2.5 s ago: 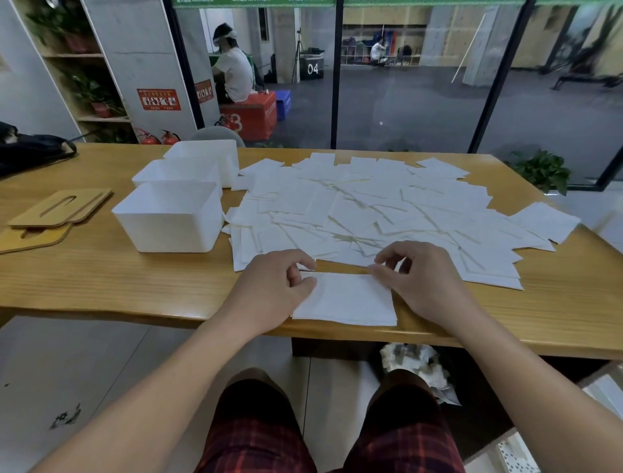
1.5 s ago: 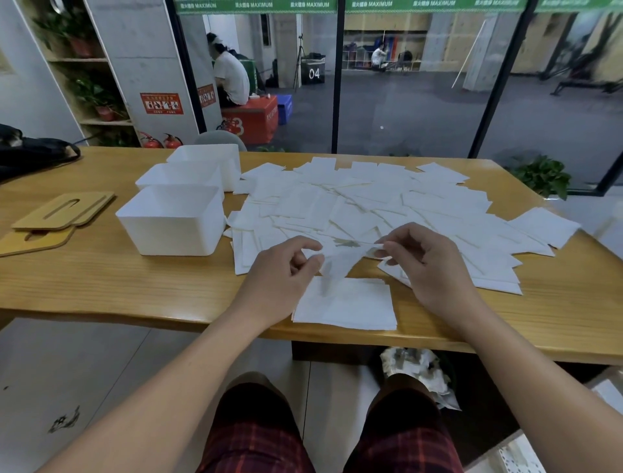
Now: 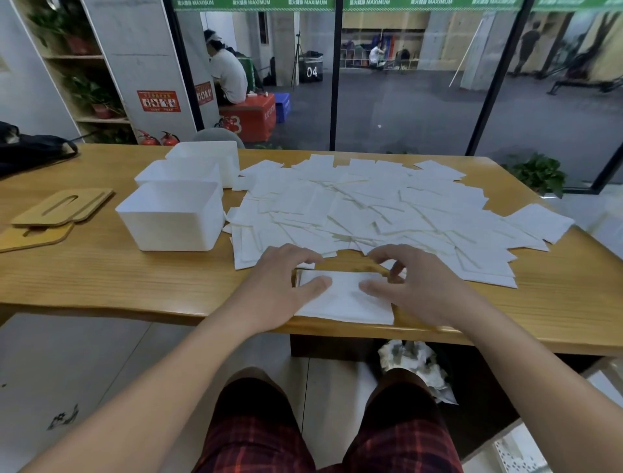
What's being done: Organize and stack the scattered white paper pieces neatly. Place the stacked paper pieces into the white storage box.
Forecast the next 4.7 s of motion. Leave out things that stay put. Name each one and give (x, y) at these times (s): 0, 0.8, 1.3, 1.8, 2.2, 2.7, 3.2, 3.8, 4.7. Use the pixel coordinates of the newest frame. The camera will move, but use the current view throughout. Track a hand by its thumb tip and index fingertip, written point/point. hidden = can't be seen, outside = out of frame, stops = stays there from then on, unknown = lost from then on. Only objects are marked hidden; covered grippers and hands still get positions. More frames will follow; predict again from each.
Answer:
stack of white paper pieces: (345, 299) (344, 297) (346, 251) (344, 267) (340, 268) (342, 267) (325, 261) (256, 249) (163, 188)
left hand: (327, 279)/(324, 260) (333, 289)/(313, 234) (333, 250)/(324, 230) (333, 269)/(310, 225) (328, 272)/(315, 240) (322, 268)/(313, 237) (298, 253)/(284, 212) (217, 252)/(222, 247) (132, 181)/(137, 179)
right hand: (362, 281)/(367, 256) (359, 297)/(358, 257) (358, 257)/(371, 215) (382, 221)/(389, 210) (372, 233)/(369, 221) (359, 276)/(369, 228) (353, 264)/(353, 233) (292, 243)/(295, 240) (202, 192)/(196, 183)

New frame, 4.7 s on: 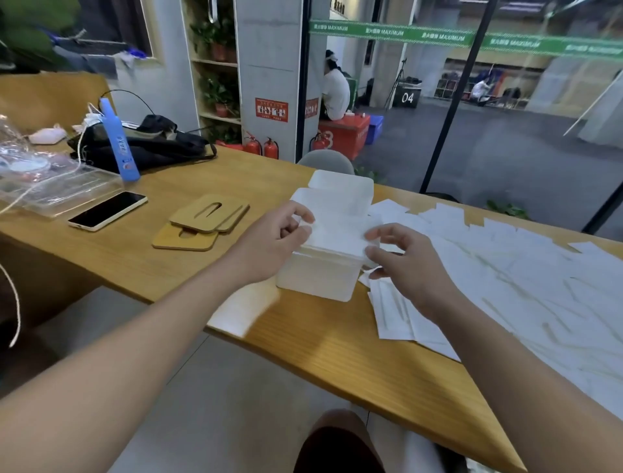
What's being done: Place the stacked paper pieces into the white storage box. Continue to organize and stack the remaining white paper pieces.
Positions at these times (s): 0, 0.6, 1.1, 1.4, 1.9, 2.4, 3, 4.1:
stack of white paper pieces: (336, 237) (311, 245) (308, 253) (314, 253) (310, 254) (309, 261) hidden hidden
left hand: (311, 225)/(315, 223) (289, 232)/(288, 232) (296, 249)/(288, 247) (300, 251)/(299, 252) (291, 245)/(274, 261) (292, 258)/(282, 262) (361, 233)/(359, 239) (437, 320)/(447, 318)
right hand: (369, 248)/(367, 238) (335, 238)/(322, 240) (323, 246)/(323, 258) (327, 250)/(330, 240) (332, 261)/(326, 242) (338, 261)/(335, 255) (372, 237)/(375, 220) (466, 320)/(460, 321)

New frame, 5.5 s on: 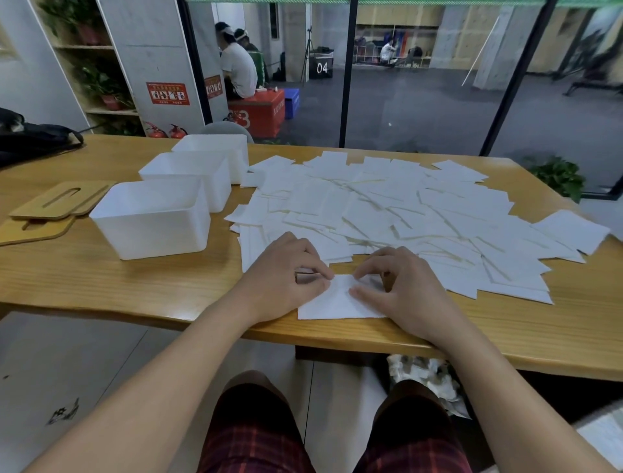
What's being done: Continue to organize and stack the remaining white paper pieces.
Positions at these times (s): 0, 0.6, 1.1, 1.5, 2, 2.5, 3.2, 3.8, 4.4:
white paper piece: hidden (350, 232) (343, 237) (357, 261) (353, 259) (357, 251) (345, 296) (348, 296) (342, 296)
left hand: (330, 278)/(334, 277) (325, 240)/(328, 244) (322, 241)/(324, 206) (329, 252)/(334, 254) (331, 252)/(336, 246) (347, 225)/(354, 211) (316, 266)/(317, 278) (319, 274)/(318, 277) (332, 229)/(326, 217)
right hand: (352, 287)/(356, 279) (364, 230)/(371, 228) (367, 243)/(363, 245) (380, 240)/(379, 251) (368, 261)/(373, 262) (375, 249)/(375, 224) (370, 268)/(372, 273) (376, 271)/(374, 266) (370, 280)/(367, 274)

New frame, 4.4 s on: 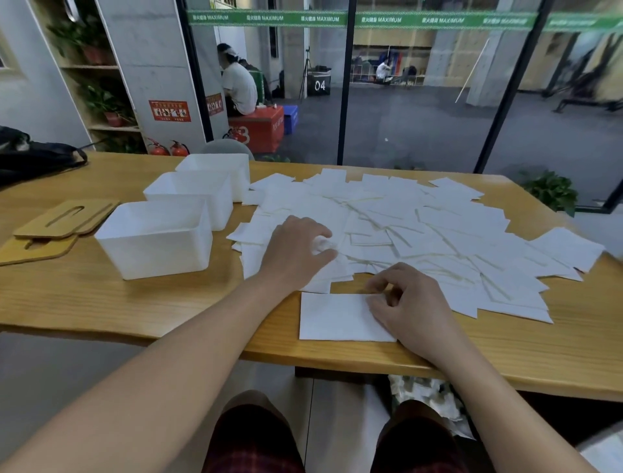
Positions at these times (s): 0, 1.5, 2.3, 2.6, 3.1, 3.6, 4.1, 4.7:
white paper piece: (326, 246) (374, 303) (352, 306) (354, 306) (351, 317) (350, 324) (350, 324) hidden
white paper piece: hidden hidden hidden (363, 266) (363, 266) (359, 265) (353, 282) (349, 320)
left hand: (333, 248)/(327, 236) (379, 284)/(371, 265) (332, 274)/(331, 283) (329, 269)/(331, 289) (326, 293)/(323, 293) (328, 272)/(331, 253) (340, 261)/(352, 237) (321, 285)/(322, 272)
right hand: (371, 300)/(369, 294) (380, 263)/(385, 272) (385, 289)/(382, 281) (387, 278)/(382, 276) (374, 279)/(379, 273) (369, 272)/(371, 277) (377, 270)/(380, 239) (370, 301)/(374, 282)

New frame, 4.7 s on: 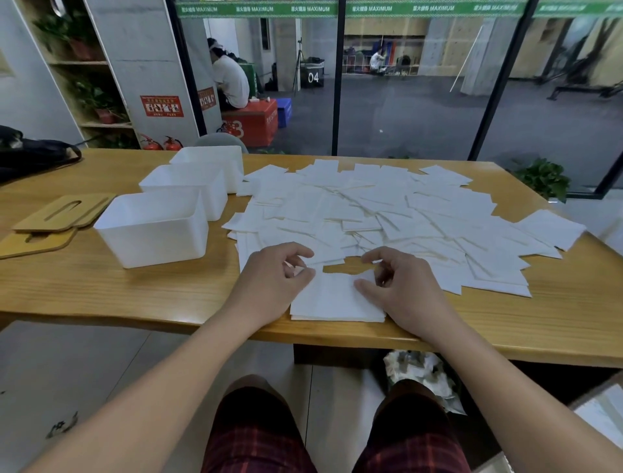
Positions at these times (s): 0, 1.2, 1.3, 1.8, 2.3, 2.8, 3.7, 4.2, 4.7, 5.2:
white paper piece: (316, 254) (311, 257) (313, 257) (350, 266) (339, 277) (336, 296) (331, 298) (331, 298) (331, 298) hidden
white paper piece: hidden hidden hidden hidden hidden hidden (301, 243) (343, 255) (332, 259) (335, 292)
left hand: (312, 267)/(313, 255) (287, 250)/(293, 258) (293, 249)/(298, 257) (325, 266)/(328, 265) (320, 262)/(320, 241) (313, 274)/(314, 259) (274, 233)/(276, 241) (307, 259)/(308, 255) (315, 245)/(309, 221) (314, 279)/(312, 255)
right hand: (358, 281)/(363, 263) (355, 272)/(358, 269) (360, 261)/(362, 257) (363, 257)/(361, 237) (368, 260)/(367, 243) (364, 288)/(362, 270) (348, 272)/(351, 264) (378, 218)/(369, 230) (360, 258)/(359, 234) (362, 277)/(364, 259)

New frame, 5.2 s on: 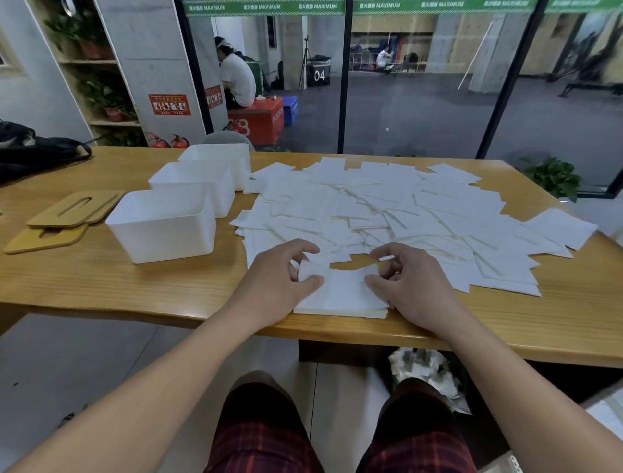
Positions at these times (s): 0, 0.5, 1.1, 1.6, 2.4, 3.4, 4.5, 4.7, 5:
white paper piece: hidden (310, 257) (311, 257) (311, 259) (362, 269) (340, 290) (338, 300) stops
white paper piece: hidden hidden hidden hidden hidden hidden (328, 245) (330, 252) (342, 245)
left hand: (321, 275)/(319, 251) (300, 248)/(303, 248) (305, 254)/(306, 256) (312, 249)/(315, 250) (356, 270)/(362, 269) (319, 263)/(321, 262) (317, 277)/(315, 276) (313, 267)/(315, 271) (311, 252)/(310, 235)
right hand: (369, 274)/(371, 256) (363, 274)/(366, 265) (362, 275)/(364, 272) (358, 280)/(359, 278) (375, 261)/(369, 242) (366, 271)/(365, 258) (362, 236)/(364, 243) (361, 238)/(366, 227) (362, 238)/(356, 221)

